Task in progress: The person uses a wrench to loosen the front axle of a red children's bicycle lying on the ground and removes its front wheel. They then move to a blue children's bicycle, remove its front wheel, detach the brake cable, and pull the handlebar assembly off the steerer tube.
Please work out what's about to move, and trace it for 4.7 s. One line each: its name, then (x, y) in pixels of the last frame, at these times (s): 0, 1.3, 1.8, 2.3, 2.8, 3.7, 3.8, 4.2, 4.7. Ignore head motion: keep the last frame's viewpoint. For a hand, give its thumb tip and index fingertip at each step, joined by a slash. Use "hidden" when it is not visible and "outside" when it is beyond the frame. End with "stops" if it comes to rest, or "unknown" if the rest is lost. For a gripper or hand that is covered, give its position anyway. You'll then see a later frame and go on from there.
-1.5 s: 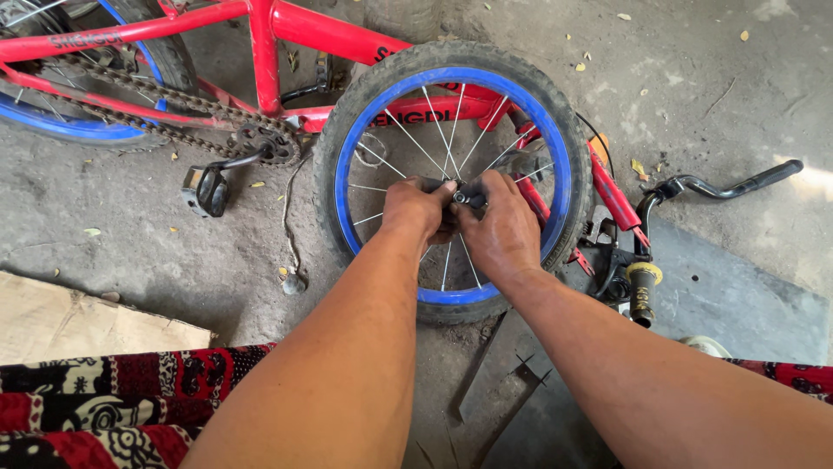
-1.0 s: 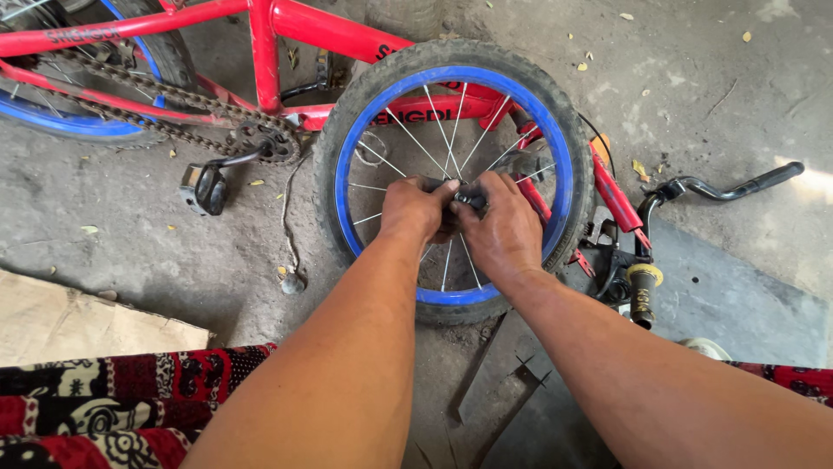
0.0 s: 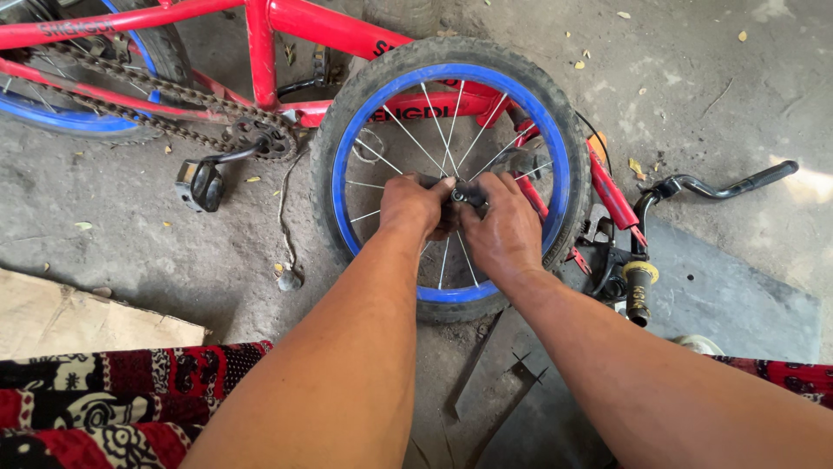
left hand: (452, 179)/(444, 194) (442, 182)/(420, 180) (440, 166)/(423, 179) (439, 175)/(420, 183) (440, 169)/(420, 177) (437, 168)/(416, 175) (439, 166)/(416, 175) (439, 170)/(422, 177) (435, 169)/(443, 180)
right hand: (459, 208)/(472, 188) (492, 240)/(509, 234) (480, 263)/(504, 251) (468, 266)/(489, 255) (463, 268)/(484, 256) stops

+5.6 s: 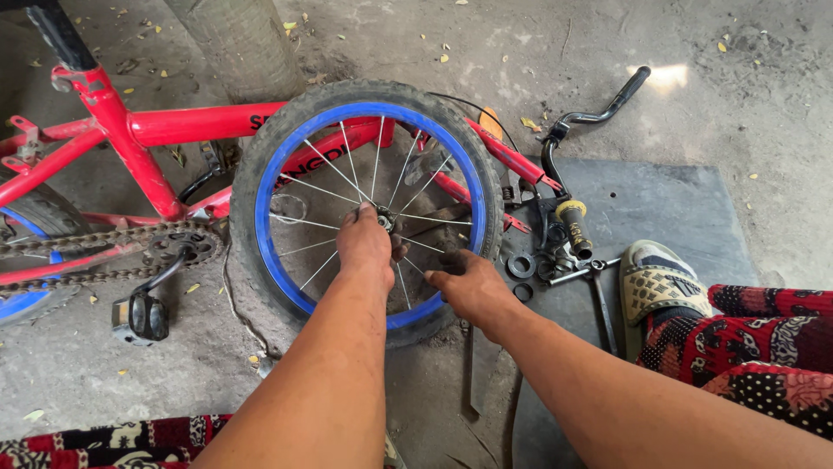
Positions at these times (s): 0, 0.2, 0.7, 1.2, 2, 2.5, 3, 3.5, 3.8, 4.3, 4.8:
small bicycle wheel with blue rim: (370, 215) (375, 214) (407, 199) (486, 184) (546, 169) (728, 170) outside outside outside outside outside
left hand: (366, 204)/(380, 211) (366, 206)/(379, 213) (404, 188)/(418, 200) (484, 171)/(493, 184) (544, 159)/(550, 181) (745, 153)/(719, 173) outside outside outside outside outside
right hand: (430, 275)/(442, 264) (432, 271)/(448, 254) (461, 266)/(474, 251) (515, 271)/(525, 257) (593, 270)/(588, 271) (786, 239)/(755, 234) outside outside outside outside outside

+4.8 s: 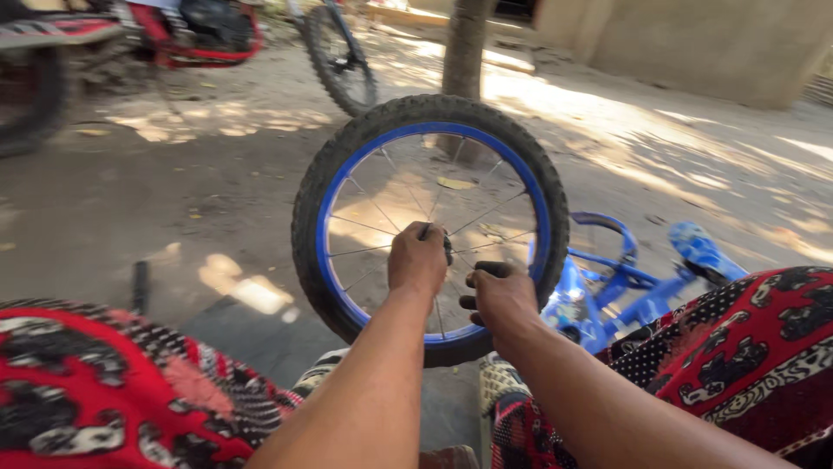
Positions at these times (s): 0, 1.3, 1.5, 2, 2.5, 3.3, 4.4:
small bicycle wheel with blue rim: (431, 233) (471, 311) (468, 315) (464, 313) (454, 299) (465, 311) (301, 323)
left hand: (438, 225)/(439, 237) (475, 279)/(467, 295) (472, 287)/(469, 309) (478, 299)/(468, 306) (527, 264)/(512, 269) (479, 288)/(463, 280) (299, 292)/(299, 288)
right hand: (472, 275)/(476, 267) (487, 313)/(481, 322) (483, 318)/(478, 327) (530, 311)/(524, 318) (563, 309)/(558, 317) (535, 346)/(536, 359) (390, 335)/(395, 334)

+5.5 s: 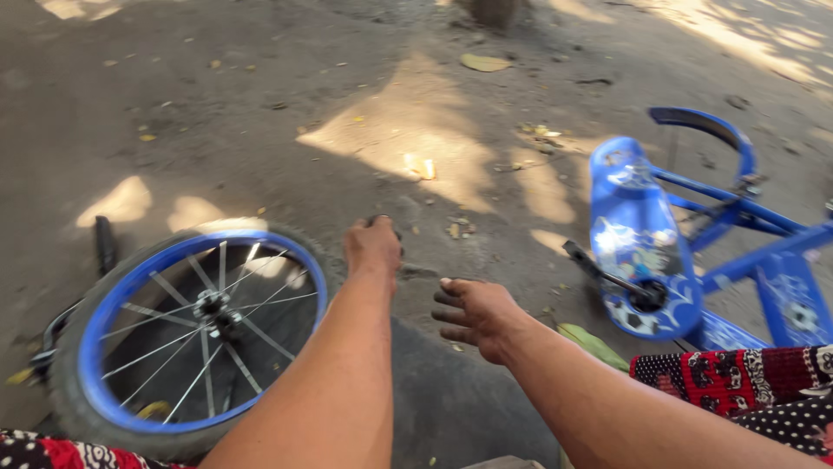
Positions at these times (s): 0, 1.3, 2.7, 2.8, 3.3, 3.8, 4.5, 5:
blue children's bicycle frame: (722, 280) (723, 237) (712, 201) (690, 188) (535, 140) (460, 155) (452, 177) (430, 150)
left hand: (385, 218)/(390, 226) (576, 205)/(546, 203) (557, 194)/(529, 189) (546, 185)/(520, 181) (416, 174)/(383, 178) (348, 201)/(321, 210) (353, 241)/(307, 247) (491, 232)/(480, 236)
right hand: (446, 281)/(441, 285) (739, 268)/(693, 287) (723, 220)/(700, 239) (704, 209)/(683, 228) (559, 160)/(552, 178) (488, 173)/(484, 187) (480, 205)/(471, 224) (501, 252)/(495, 261)

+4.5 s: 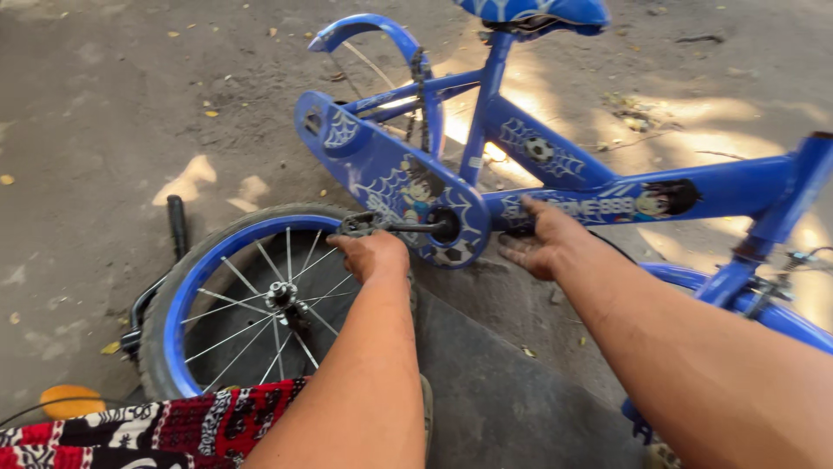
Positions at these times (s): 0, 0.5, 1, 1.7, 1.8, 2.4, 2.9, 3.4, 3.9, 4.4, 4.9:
blue children's bicycle frame: (492, 163) (463, 128) stops
left hand: (376, 235)/(325, 240) (538, 233)/(522, 234) (615, 255)/(619, 259) (643, 225)/(632, 234) (632, 217)/(628, 227) (646, 236)/(635, 255) (625, 232)/(578, 231) (632, 235)/(629, 242) (617, 239)/(619, 251) (620, 243)/(619, 252) (625, 233)/(629, 243)
right hand: (525, 195)/(512, 215) (548, 257)/(540, 267) (626, 332)/(611, 342) (632, 344)/(619, 348) (654, 341)/(632, 348) outside/(820, 218) (740, 227)/(697, 236) (730, 230)/(670, 242) (688, 251)/(661, 235) (674, 296)/(658, 313) (656, 281)/(626, 292)

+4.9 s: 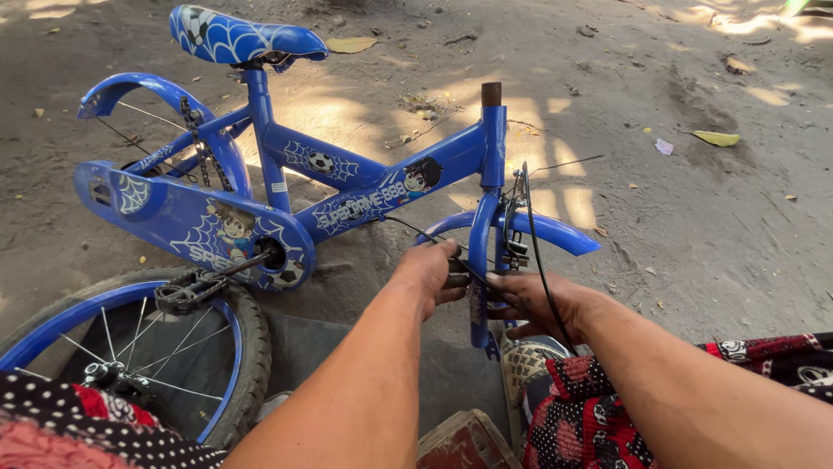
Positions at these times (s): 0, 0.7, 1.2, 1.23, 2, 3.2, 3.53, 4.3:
left hand: (451, 242)/(461, 250) (444, 231)/(447, 238) (406, 212)/(412, 227) (414, 215)/(418, 231) (459, 251)/(445, 271) (473, 228)/(464, 221) (474, 229)/(465, 221) (492, 186)/(495, 216)
right hand: (488, 277)/(478, 292) (486, 271)/(473, 286) (477, 272)/(467, 288) (478, 273)/(467, 289) (498, 280)/(482, 297) (507, 277)/(490, 284) (507, 277)/(491, 286) (518, 269)/(497, 282)

